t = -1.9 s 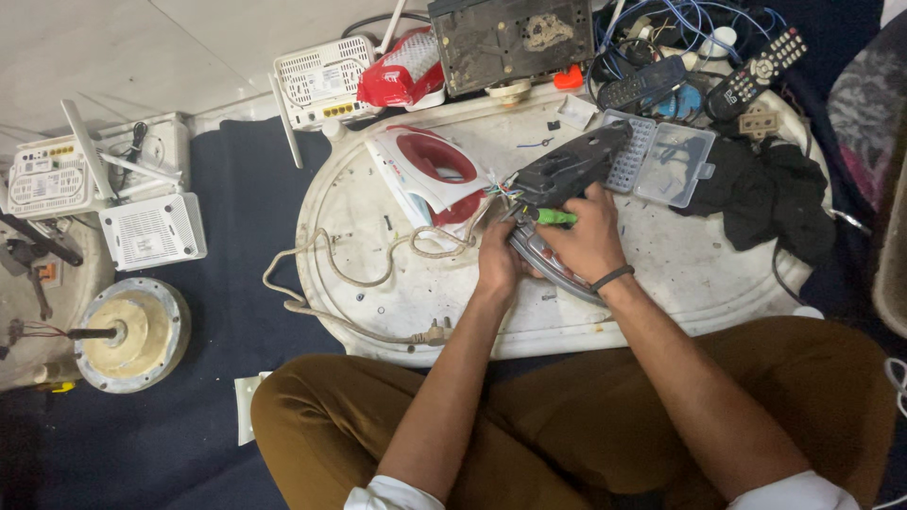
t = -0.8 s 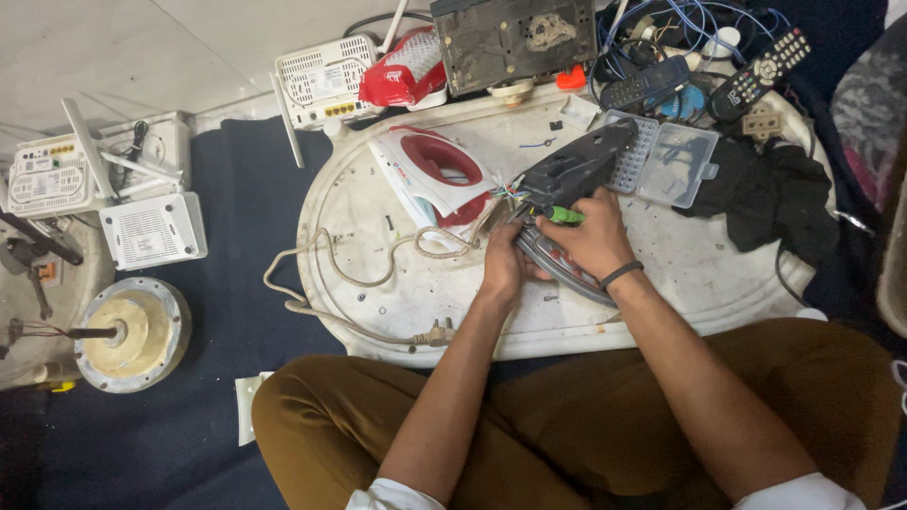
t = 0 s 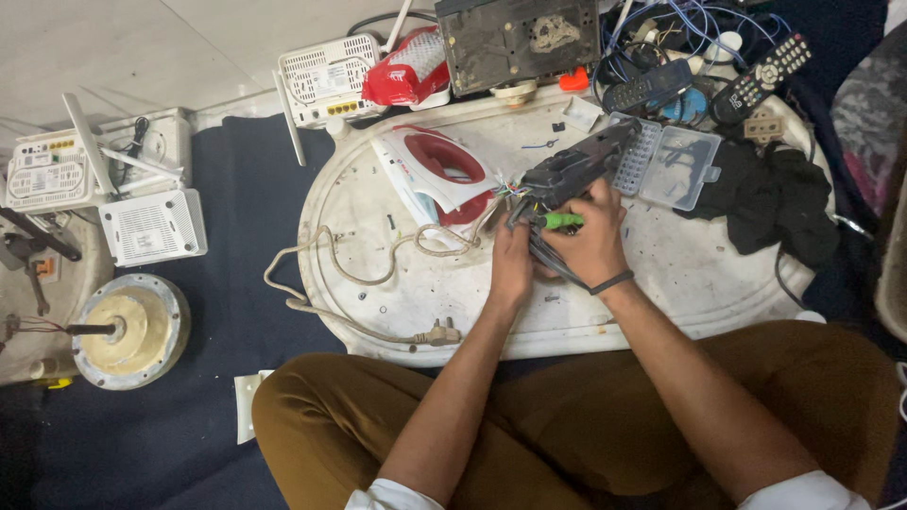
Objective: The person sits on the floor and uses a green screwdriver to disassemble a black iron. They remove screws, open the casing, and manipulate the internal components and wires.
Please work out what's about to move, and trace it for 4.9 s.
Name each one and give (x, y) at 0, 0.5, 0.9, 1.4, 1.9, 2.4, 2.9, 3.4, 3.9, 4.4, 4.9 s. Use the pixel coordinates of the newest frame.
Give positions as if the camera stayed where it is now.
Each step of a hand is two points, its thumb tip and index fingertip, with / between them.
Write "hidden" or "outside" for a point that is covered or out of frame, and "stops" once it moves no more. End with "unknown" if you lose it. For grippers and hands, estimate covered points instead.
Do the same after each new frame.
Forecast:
green screwdriver: (563, 221) (560, 223) (562, 221) (562, 221) (563, 219) (569, 213) (650, 168) (662, 158) (643, 164) (599, 189) (612, 184)
black iron base cover: (574, 166) (574, 163) (574, 161) (576, 164) (575, 165) (576, 162) (575, 162) (582, 172) (568, 177) (550, 195) (543, 210)
metal iron soleplate: (551, 258) (547, 254) (549, 250) (550, 250) (554, 253) (560, 252) (575, 242) (575, 239) (563, 227) (545, 234) (543, 251)
left hand: (523, 218)/(535, 209) (523, 217)/(534, 207) (524, 215)/(534, 205) (523, 213)/(533, 204) (521, 214)/(534, 204) (519, 211)/(532, 204) (516, 213)/(524, 203) (514, 214)/(520, 203) (502, 213)/(510, 198) (493, 218)/(503, 188) (482, 214)/(495, 194)
right hand: (545, 233)/(559, 221) (542, 230)/(552, 221) (544, 228)/(553, 216) (544, 224)/(550, 214) (549, 223)/(549, 211) (557, 220)/(563, 208) (633, 159)/(641, 147) (624, 160)/(631, 160) (598, 177)/(642, 150) (574, 208)/(609, 166) (574, 219)/(606, 200)

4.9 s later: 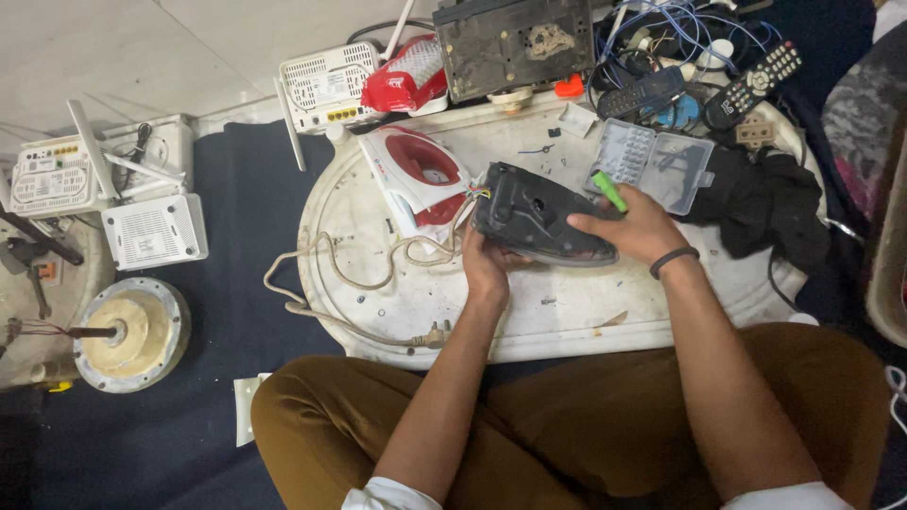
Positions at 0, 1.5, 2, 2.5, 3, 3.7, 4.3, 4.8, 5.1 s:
green screwdriver: (609, 191) (579, 203) (579, 202) (580, 202) (582, 196) (566, 205) (557, 218) stops
black iron base cover: (541, 215) (543, 231) (547, 229) (544, 228) (543, 226) (530, 230) (522, 238) stops
left hand: (482, 219)/(494, 200) (481, 208)/(500, 198) (484, 213)/(502, 203) (479, 210)/(500, 205) (480, 207)/(502, 202) (467, 212)/(494, 207) (454, 223)/(483, 220) stops
right hand: (572, 224)/(603, 206) (565, 215)/(568, 213) (569, 212)/(569, 214) (569, 215)/(570, 219) (568, 213)/(569, 214) (552, 212)/(571, 218) (535, 223)/(561, 222) (534, 223)/(560, 218) (532, 230)/(557, 223)

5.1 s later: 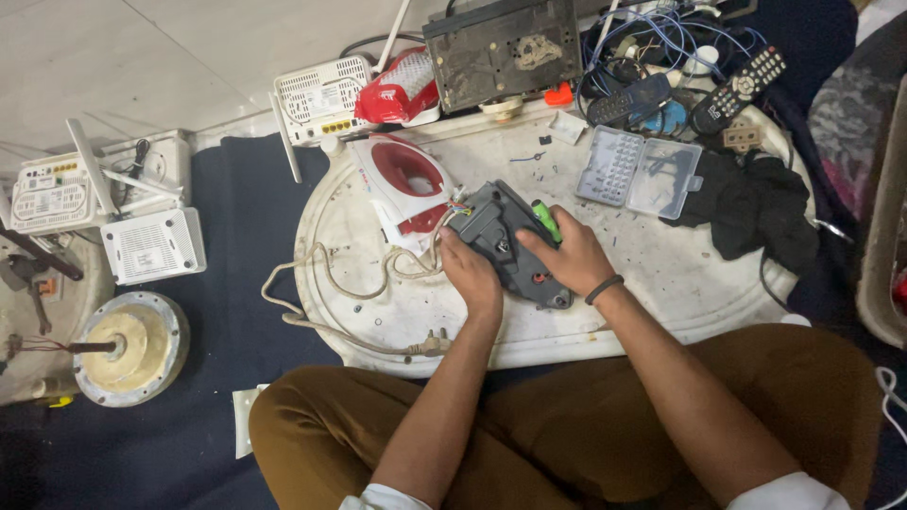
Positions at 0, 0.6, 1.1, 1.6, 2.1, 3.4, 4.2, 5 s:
green screwdriver: (546, 218) (582, 202) (585, 203) (579, 205) (568, 209) (592, 214) (566, 256) (584, 223)
black iron base cover: (510, 244) (546, 239) (556, 243) (560, 246) (547, 244) (515, 215) (491, 249) (512, 238)
metal iron soleplate: hidden hidden hidden hidden hidden hidden (490, 227) (511, 203)
left hand: (445, 231)/(471, 225) (479, 220)/(497, 208) (501, 226)/(489, 197) (504, 226)/(494, 200) (495, 220)/(488, 195) (441, 217)/(454, 199) (392, 241)/(429, 222) (417, 222)/(446, 220)
right hand: (521, 235)/(546, 228) (548, 211)/(568, 222) (549, 216)/(573, 223) (553, 214)/(570, 219) (543, 213)/(571, 221) (557, 212)/(582, 222) (526, 267)/(564, 249) (551, 235)/(577, 234)

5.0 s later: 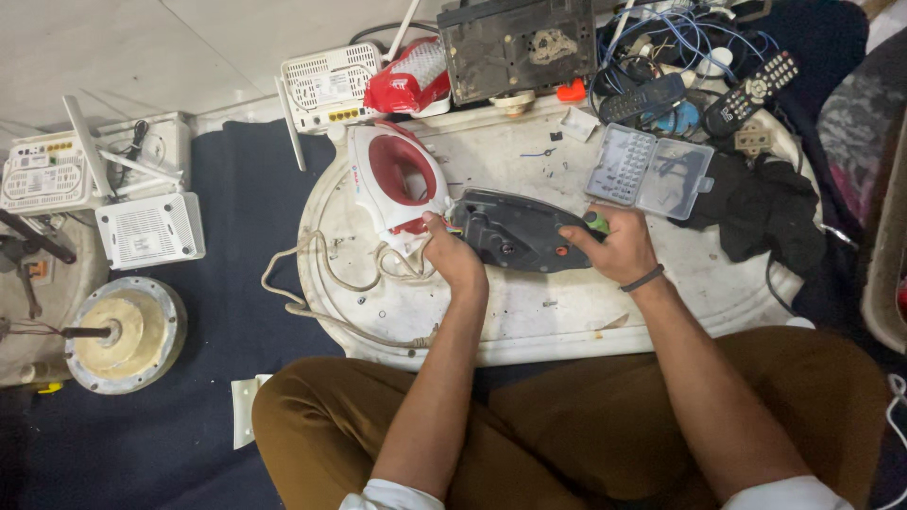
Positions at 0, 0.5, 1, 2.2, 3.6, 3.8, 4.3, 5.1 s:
green screwdriver: (595, 221) (564, 223) (578, 219) (551, 216) (587, 228) (591, 233) (607, 224) (593, 232)
black iron base cover: (522, 234) (527, 247) (551, 253) (554, 263) (502, 230) (502, 227) (518, 226) (509, 243)
metal iron soleplate: (522, 198) hidden hidden (542, 276) (502, 244) (502, 241) (515, 243) (509, 259)
left hand: (426, 214)/(454, 214) (445, 222)/(477, 246) (476, 221)/(505, 248) (484, 223)/(502, 200) (400, 238)/(435, 216) (402, 238)/(434, 215) (421, 234)/(438, 221) (433, 235)/(439, 235)
right hand: (562, 232)/(587, 232) (549, 226)/(561, 219) (548, 220)/(578, 223) (544, 227)/(540, 246) (558, 265)/(567, 225) (559, 258)/(564, 218) (567, 248)/(574, 208) (559, 289)/(564, 237)

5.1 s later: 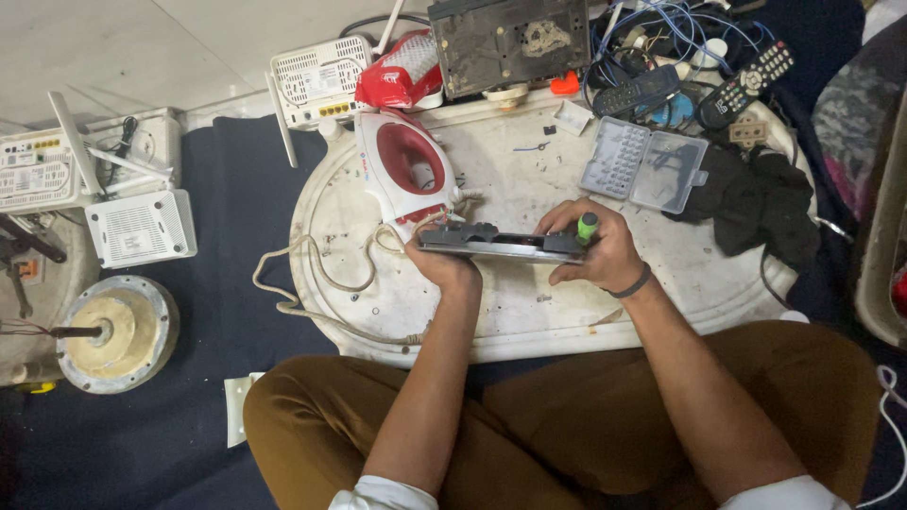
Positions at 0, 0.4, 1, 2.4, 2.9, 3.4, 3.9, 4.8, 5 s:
green screwdriver: (587, 227) (586, 227) (584, 243) (628, 198) (633, 222) (637, 225) (602, 248) (565, 266) (565, 272)
black iron base cover: (502, 238) (500, 240) (494, 246) (516, 215) (513, 227) (537, 222) (536, 224) (544, 241) (541, 245)
metal iron soleplate: (502, 254) (499, 255) (494, 261) (516, 235) (513, 249) (534, 246) (530, 258) hidden hidden
left hand: (424, 230)/(430, 230) (421, 231)/(433, 232) (417, 238)/(431, 239) (408, 227)/(428, 224) (418, 223)/(444, 205) (471, 204)/(467, 197) (484, 226)/(479, 216) (515, 247)/(510, 215) (501, 222)/(508, 216)
right hand: (552, 284)/(557, 231) (552, 288)/(561, 238) (547, 283)/(557, 251) (577, 229)/(584, 202) (572, 274)/(573, 237) (597, 257)/(602, 239) (621, 248)/(612, 237) (551, 296)/(553, 209) (555, 296)/(561, 205)

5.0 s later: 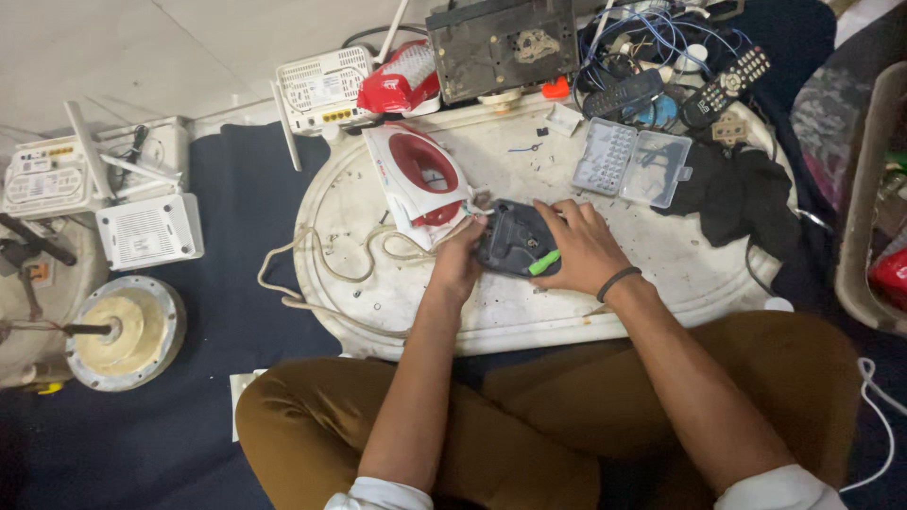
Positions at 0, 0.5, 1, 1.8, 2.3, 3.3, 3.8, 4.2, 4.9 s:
green screwdriver: (544, 262) (543, 259) (546, 251) (535, 251) (535, 253) (533, 251) (534, 250) (538, 243) (560, 245)
left hand: (484, 221)/(491, 215) (472, 230)/(478, 208) (480, 226)/(488, 209) (480, 232)/(476, 208) (484, 233)/(479, 217) (483, 232)/(472, 217) (482, 234)/(475, 221) (482, 237)/(473, 228) (479, 236)/(472, 214)
right hand: (536, 286)/(537, 200) (531, 281)/(539, 203) (530, 277)/(536, 198) (519, 279)/(514, 214) (522, 279)/(519, 214) (517, 271)/(519, 217) (517, 267)/(517, 218) (521, 273)/(519, 217) (552, 275)/(538, 209)

